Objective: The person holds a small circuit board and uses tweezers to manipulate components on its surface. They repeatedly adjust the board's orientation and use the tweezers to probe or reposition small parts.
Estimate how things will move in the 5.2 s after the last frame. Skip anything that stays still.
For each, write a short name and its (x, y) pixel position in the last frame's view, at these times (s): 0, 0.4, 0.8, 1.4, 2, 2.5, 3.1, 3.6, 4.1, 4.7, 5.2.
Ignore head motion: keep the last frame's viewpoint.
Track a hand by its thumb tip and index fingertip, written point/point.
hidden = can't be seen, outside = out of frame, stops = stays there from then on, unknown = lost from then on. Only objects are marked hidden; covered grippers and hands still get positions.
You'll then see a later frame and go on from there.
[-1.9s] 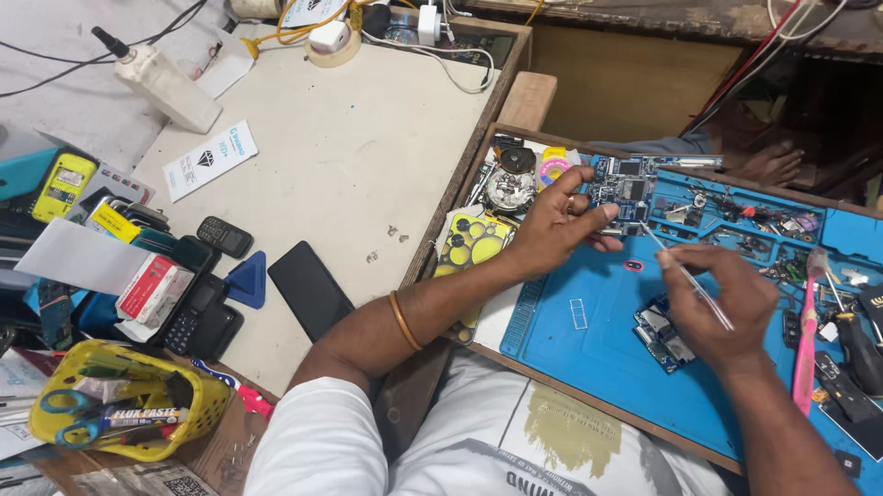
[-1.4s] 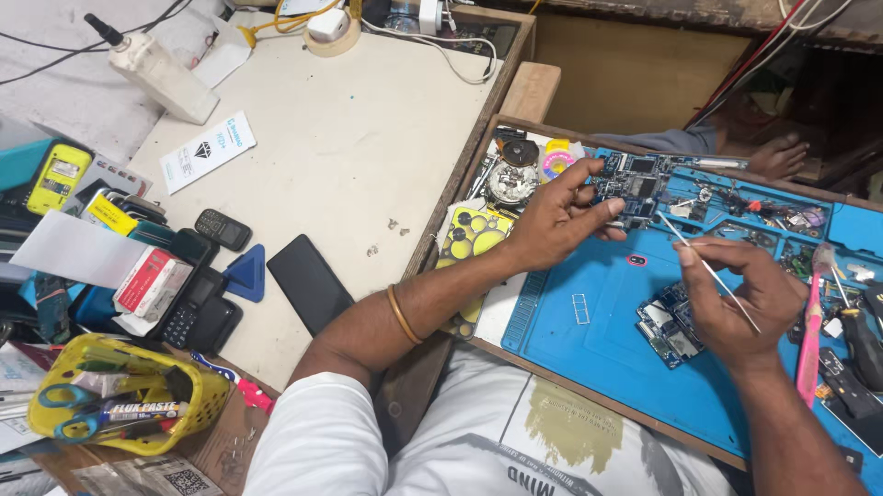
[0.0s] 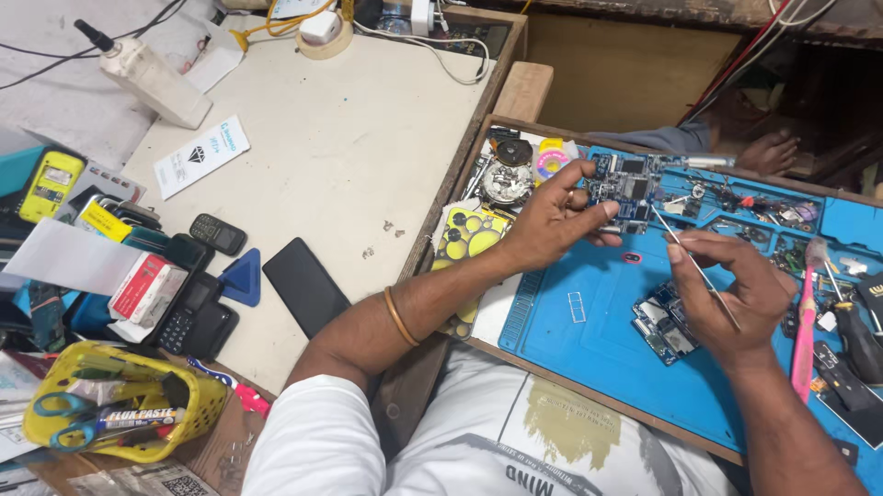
blue circuit board with long narrow arm: (624, 187) (630, 193) (628, 193) (638, 203) (629, 196) (600, 189) (589, 192) (588, 193) (583, 183) (609, 242) (605, 217)
metal tweezers: (695, 269) (688, 272) (731, 261) (752, 255) (790, 249) (756, 253) (724, 277) (718, 280) (717, 274) (694, 279) (775, 248)
left hand: (610, 210)/(610, 175) (611, 219)/(614, 188) (612, 212)/(614, 180) (615, 225)/(619, 190) (608, 214)/(617, 183) (583, 191)/(604, 161) (580, 164)/(599, 175) (582, 164)/(601, 173) (574, 161)/(591, 167) (617, 226)/(623, 232) (601, 194)/(614, 202)
right hand: (675, 248)/(688, 252) (667, 252)/(678, 250) (712, 240)/(722, 244) (737, 232)/(754, 234) (775, 219)/(781, 231) (734, 232)/(738, 243) (690, 255)/(705, 261) (680, 256)/(691, 260) (680, 250)/(687, 253) (664, 258)/(671, 253) (745, 216)/(756, 220)

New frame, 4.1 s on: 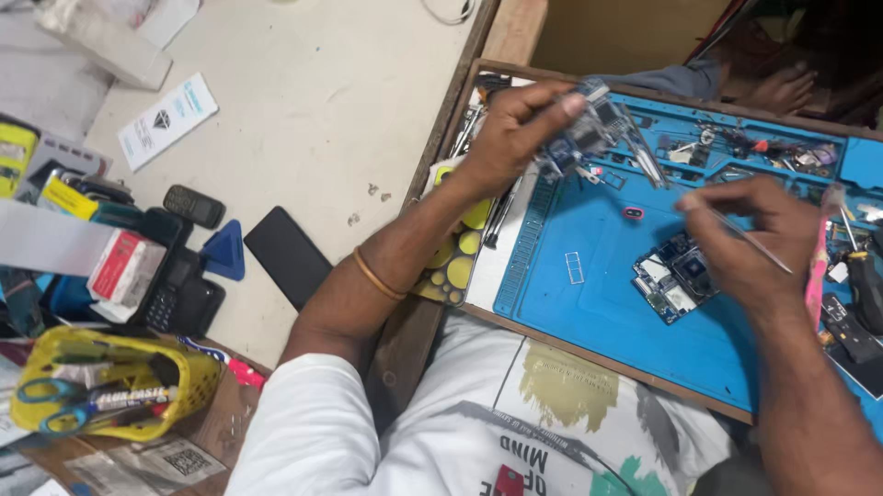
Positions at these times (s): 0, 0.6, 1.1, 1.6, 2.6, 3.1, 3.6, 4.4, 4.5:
blue circuit board with long narrow arm: (584, 132) (612, 197) (608, 170) (625, 125) (706, 158) (746, 174) (724, 173) (662, 209) (655, 201)
metal tweezers: (728, 227) (704, 234) (797, 197) (717, 218) hidden hidden (809, 214) (735, 226) (735, 222)
left hand: (574, 107)/(592, 113) (621, 179)/(627, 185) (603, 144)/(617, 152) (597, 125)/(613, 110) unknown
right hand: (689, 203)/(697, 206) (672, 212)/(680, 206) (765, 162)/(777, 167) (692, 190)/(695, 186) (789, 169)/(777, 175) (802, 172)/(785, 189) (763, 174)/(755, 178) (685, 203)/(679, 202) (692, 195)/(682, 189)

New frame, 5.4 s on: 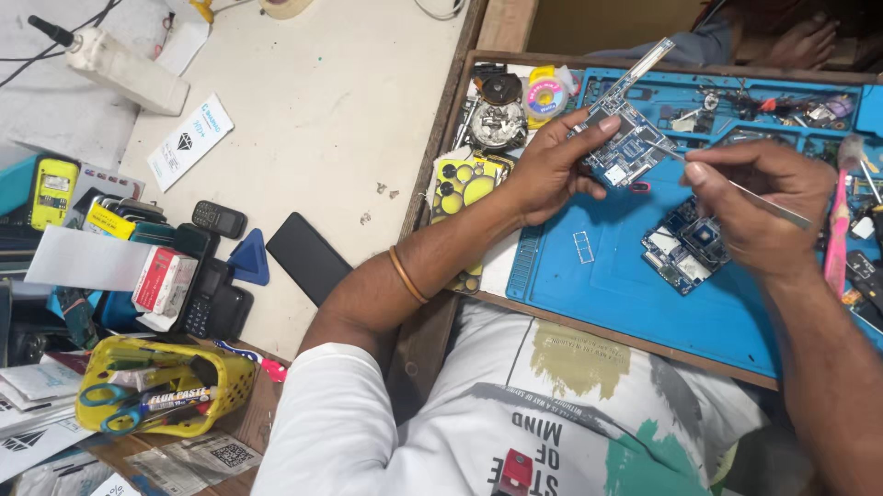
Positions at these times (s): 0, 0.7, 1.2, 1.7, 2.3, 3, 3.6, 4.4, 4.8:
blue circuit board with long narrow arm: (624, 143) (623, 159) (622, 161) (642, 163) (640, 155) (627, 168) (619, 169) (611, 177) (609, 182)
metal tweezers: (734, 187) (705, 216) (718, 191) (749, 172) (747, 180) (736, 186) (735, 186) (732, 183) (723, 185)
left hand: (608, 122)/(627, 121) (621, 143)/(635, 135) (623, 144)/(635, 140) (627, 165)/(637, 144) (623, 163)/(630, 139) (627, 168)/(637, 140) (624, 172)/(638, 152) (621, 187)/(630, 158) (623, 190)/(631, 169)
right hand: (692, 170)/(696, 164) (653, 199)/(654, 181) (680, 178)/(686, 170) (718, 155)/(727, 148) (715, 163)/(719, 150) (696, 172)/(695, 161) (700, 174)/(696, 166) (684, 182)/(680, 171) (684, 189)/(681, 173)

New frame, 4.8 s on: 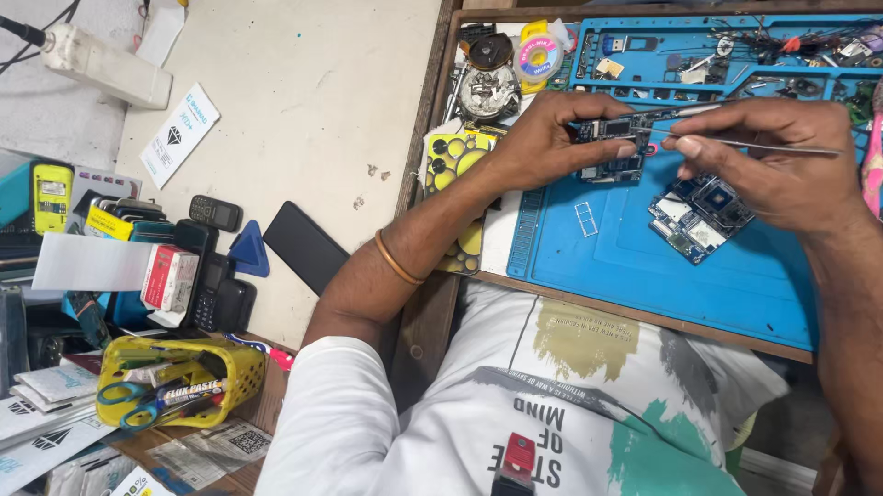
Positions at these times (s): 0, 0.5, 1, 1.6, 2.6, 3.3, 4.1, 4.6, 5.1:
metal tweezers: (738, 142) (742, 138) (741, 134) (728, 108) (732, 105) (767, 98) (763, 111) (759, 129) (752, 132)
left hand: (627, 155)/(635, 130) (626, 153)/(636, 126) (633, 155)/(642, 126) (634, 151)/(637, 132) (630, 167)/(640, 138) (633, 156)/(639, 123) (631, 156)/(641, 113) stops
right hand: (694, 149)/(690, 131) (691, 141)/(693, 135) (686, 142)/(683, 130) (690, 134)/(687, 119) (690, 126)/(691, 110) (715, 112)/(725, 105) (719, 114)/(732, 110) (718, 127)/(745, 119) (711, 128)/(735, 122)

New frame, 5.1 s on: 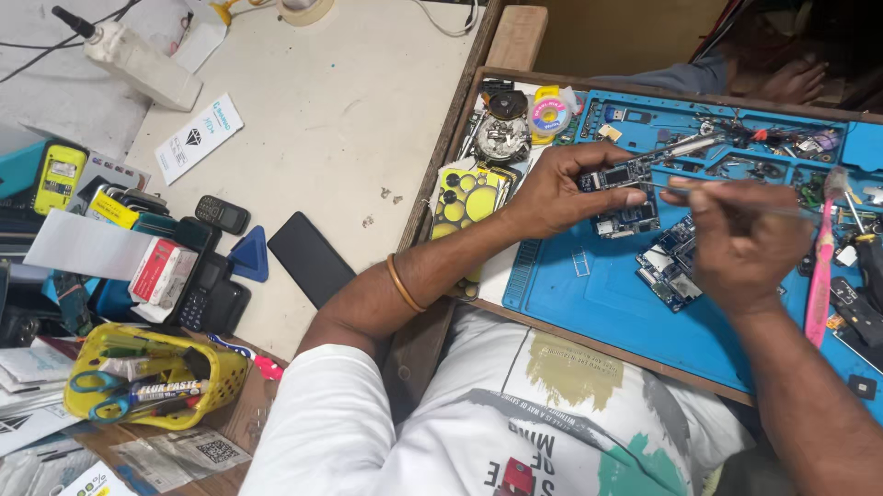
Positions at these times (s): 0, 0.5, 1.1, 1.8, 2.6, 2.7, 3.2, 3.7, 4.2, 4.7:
blue circuit board with long narrow arm: (621, 194) (623, 201) (619, 198) (617, 204) (614, 190) (613, 185) (616, 171) (632, 180) (647, 167) (652, 182)
metal tweezers: (731, 201) (745, 182) (745, 189) (749, 183) (770, 165) (742, 167) (674, 182) (681, 195) (696, 190) (705, 188)
left hand: (636, 203)/(643, 174) (633, 209)/(642, 177) (633, 207)/(642, 178) (630, 213)/(641, 186) (620, 199)/(622, 170) (615, 180)/(613, 162) (604, 140)/(617, 147) (612, 148)/(616, 172) (605, 143)/(615, 125) (610, 161)/(608, 155)
right hand: (698, 193)/(718, 191) (703, 183)/(718, 187) (711, 185)/(733, 174) (707, 187)/(722, 183) (741, 164)/(743, 161) (707, 172)/(703, 169) (663, 197)/(649, 184) (672, 188)/(666, 208) (692, 181)/(682, 203) (700, 180)/(689, 200)

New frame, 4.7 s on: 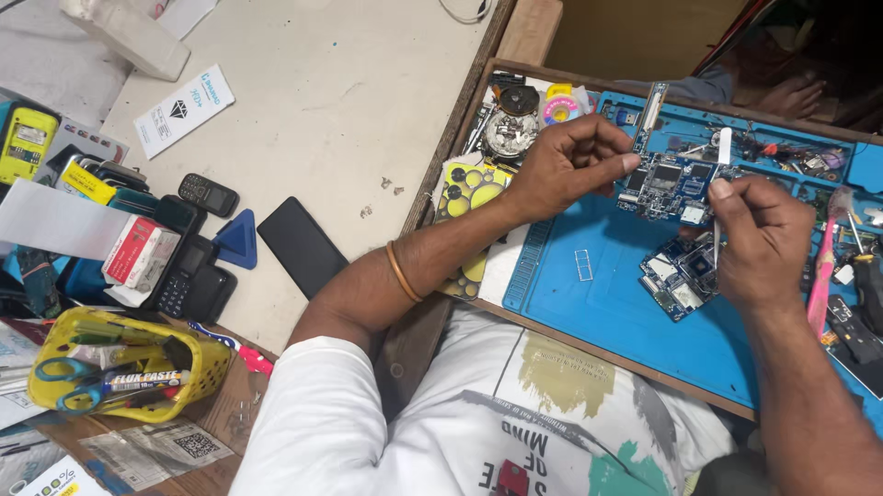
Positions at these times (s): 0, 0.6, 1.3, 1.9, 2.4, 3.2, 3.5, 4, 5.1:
blue circuit board with long narrow arm: (668, 187) (653, 194) (648, 204) (646, 209) (650, 210) (640, 221) (635, 221) (641, 216) (631, 187)
metal tweezers: (720, 197) (708, 194) (698, 190) (697, 193) (700, 195) (683, 205) (677, 205) (686, 202) (690, 198)
left hand: (628, 164)/(626, 156) (616, 138)/(624, 128) (622, 139)/(625, 140) (622, 149)/(624, 148) (625, 161)/(632, 128) (614, 149)/(625, 134) (612, 145)/(622, 133) (621, 158)/(635, 123) (604, 114)/(613, 100)
right hand: (717, 188)/(702, 208) (696, 197)/(696, 221) (671, 210)/(688, 226) (668, 214)/(679, 222) (674, 214)/(684, 221) (656, 229)/(670, 232) (652, 229)/(668, 236) (662, 222)/(673, 228) (667, 206)/(664, 194)

